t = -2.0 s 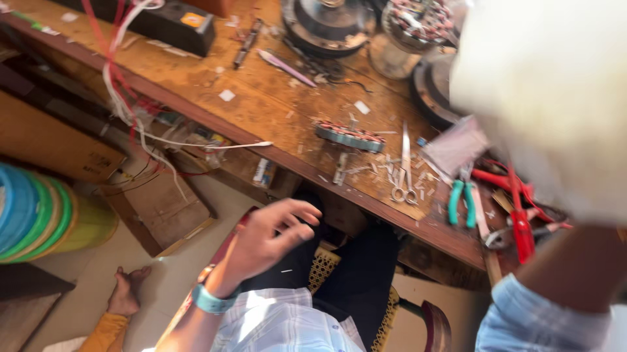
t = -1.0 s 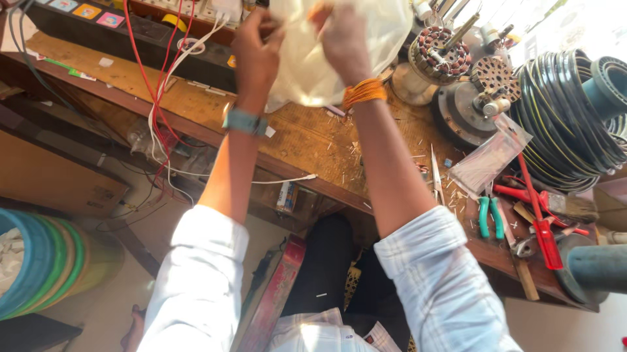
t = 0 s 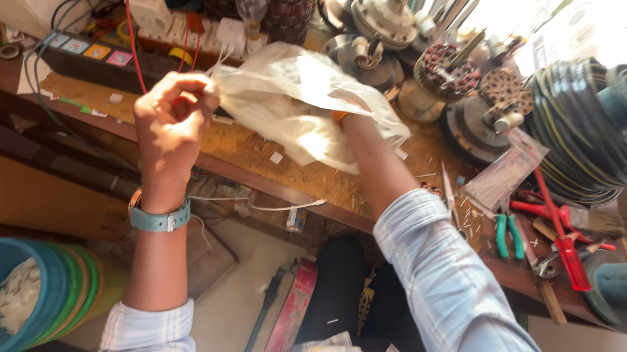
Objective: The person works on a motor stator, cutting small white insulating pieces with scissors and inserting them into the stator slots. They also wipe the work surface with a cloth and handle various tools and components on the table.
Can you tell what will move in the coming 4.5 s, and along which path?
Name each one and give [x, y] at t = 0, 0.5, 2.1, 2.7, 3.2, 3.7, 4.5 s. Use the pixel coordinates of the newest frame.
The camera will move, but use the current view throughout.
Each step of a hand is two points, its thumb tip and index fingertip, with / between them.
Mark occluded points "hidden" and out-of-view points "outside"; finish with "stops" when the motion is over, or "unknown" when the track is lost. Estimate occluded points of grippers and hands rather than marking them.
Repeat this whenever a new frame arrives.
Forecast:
translucent white plastic bag: [304, 103] [307, 106] [288, 112] stops
small white insulating paper square: hidden hidden hidden [253, 184] [246, 183] [247, 180] [230, 171]
red-armed chair with yellow woven seat: [365, 303] [365, 303] [365, 303] [365, 303] [364, 315] [358, 315] [359, 324]
left hand: [213, 95]/[211, 92] [213, 101]/[208, 99] [284, 154]/[287, 139] [261, 209]/[268, 186] [238, 193]/[235, 185] [242, 186]/[243, 175] [225, 177]/[232, 174]
right hand: [310, 96]/[316, 67] [308, 83]/[312, 64] [336, 159]/[322, 151] [570, 344]/[559, 330] outside [492, 344]/[496, 340] outside

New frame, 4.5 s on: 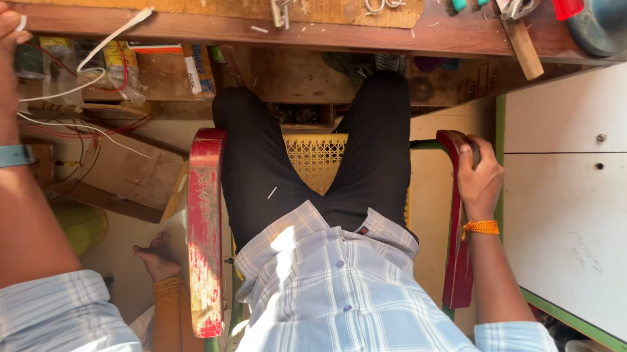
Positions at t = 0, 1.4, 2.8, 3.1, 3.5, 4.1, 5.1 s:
steel scissors: [384, 5] [384, 5] [384, 5] [384, 5] [373, 17] [396, 99] [324, 115]
small white insulating paper square: [21, 22] [45, 56] hidden [302, 97] [326, 96] [340, 51] [315, 56]
red-armed chair with yellow woven seat: [315, 166] [279, 160] [305, 157] [313, 127] stops
left hand: [23, 36]/[27, 26] [30, 62]/[33, 52] [37, 84]/[26, 69] [298, 99]/[303, 89] [319, 97]/[324, 89] [331, 49]/[336, 42] [311, 49]/[312, 53]
right hand: [467, 147]/[473, 138] [436, 122]/[427, 141] [443, 143]/[445, 143] [429, 48]/[430, 44] [390, 43]/[401, 6] [363, 124]/[354, 108] [331, 153]/[312, 139]

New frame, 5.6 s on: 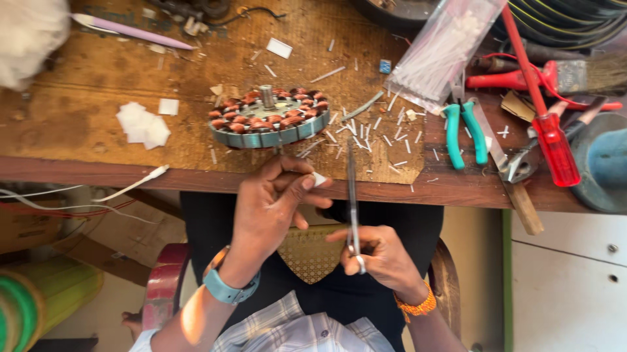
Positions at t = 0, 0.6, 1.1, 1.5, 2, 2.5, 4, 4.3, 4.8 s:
steel scissors: [354, 210] [344, 216] [339, 227] [338, 226] [351, 210] [400, 122] [379, 129] stops
small white insulating paper square: [317, 180] [329, 193] [336, 198] [333, 196] [325, 184] [313, 209] [336, 206] [328, 205] [323, 211]
left hand: [310, 176]/[311, 172] [323, 190]/[325, 178] [332, 196]/[333, 190] [331, 192]/[331, 183] [319, 181]/[322, 172] [307, 210]/[306, 209] [330, 205]/[334, 201] [320, 204]/[324, 201] [318, 213]/[313, 213]
right hand: [341, 273]/[331, 243] [332, 277]/[322, 240] [334, 295]/[311, 244] [331, 289]/[313, 248] [336, 269]/[333, 248] [419, 169]/[434, 148] [338, 206]/[347, 200] [328, 212]/[334, 201] [329, 212]/[332, 201]

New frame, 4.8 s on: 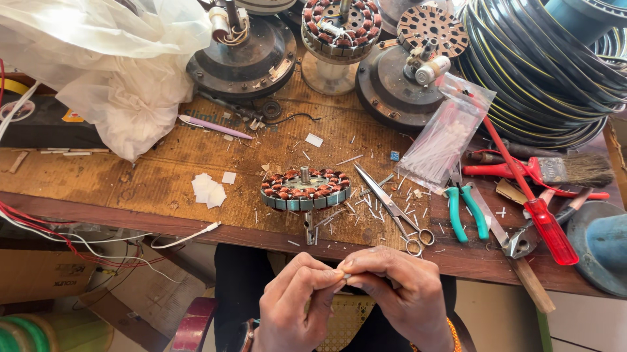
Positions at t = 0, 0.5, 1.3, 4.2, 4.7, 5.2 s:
left hand: [339, 276]/[335, 276] [337, 280]/[340, 278] [285, 252]/[268, 254] unknown
right hand: [349, 276]/[351, 267] [352, 291]/[355, 275] [381, 264]/[365, 265] [446, 350]/outside outside outside

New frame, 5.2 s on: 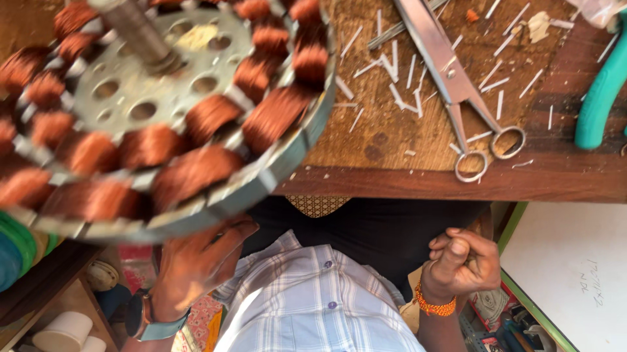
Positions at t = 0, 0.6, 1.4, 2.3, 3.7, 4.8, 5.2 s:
steel scissors: [450, 73] [450, 73] [462, 96] [455, 138] [371, 221] [367, 203] [366, 182]
small white insulating paper square: outside outside outside [121, 161] [354, 220] [334, 188] [326, 175]
left hand: [238, 240]/[252, 227] outside [60, 75]/outside [180, 163]/[128, 116] [341, 177]/[345, 163] [329, 148]/[332, 150] [315, 148]/[321, 124]
right hand: [459, 242]/[455, 235] [480, 139]/[506, 128] [474, 157]/[507, 111] [456, 183]/[501, 114] [368, 277]/[342, 215] [368, 250]/[350, 213] [358, 221]/[348, 204]

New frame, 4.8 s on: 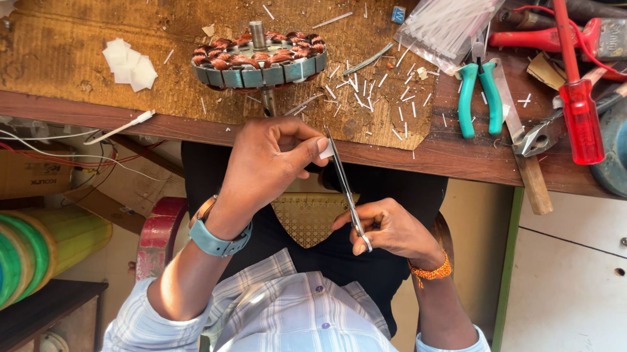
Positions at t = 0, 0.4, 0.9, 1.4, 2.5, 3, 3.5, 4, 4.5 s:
steel scissors: [348, 194] [347, 181] [345, 186] [339, 196] [411, 166] [394, 72] [386, 69] stops
small white insulating paper square: [326, 149] [322, 128] [324, 151] [327, 154] [317, 142] [294, 166] [296, 148] [305, 154] [274, 147]
left hand: [323, 141]/[325, 147] [316, 129]/[320, 124] [318, 150]/[324, 135] [323, 149]/[326, 140] [308, 141]/[314, 140] [290, 166]/[294, 157] [287, 151]/[288, 146] [302, 156]/[306, 152] [277, 150]/[280, 144]
right hand: [351, 251]/[337, 228] [342, 229]/[335, 222] [335, 244]/[329, 219] [331, 262]/[319, 225] [383, 213]/[382, 184] [405, 108]/[419, 87] [303, 155]/[302, 140] [309, 155]/[312, 150] [278, 150]/[280, 147]

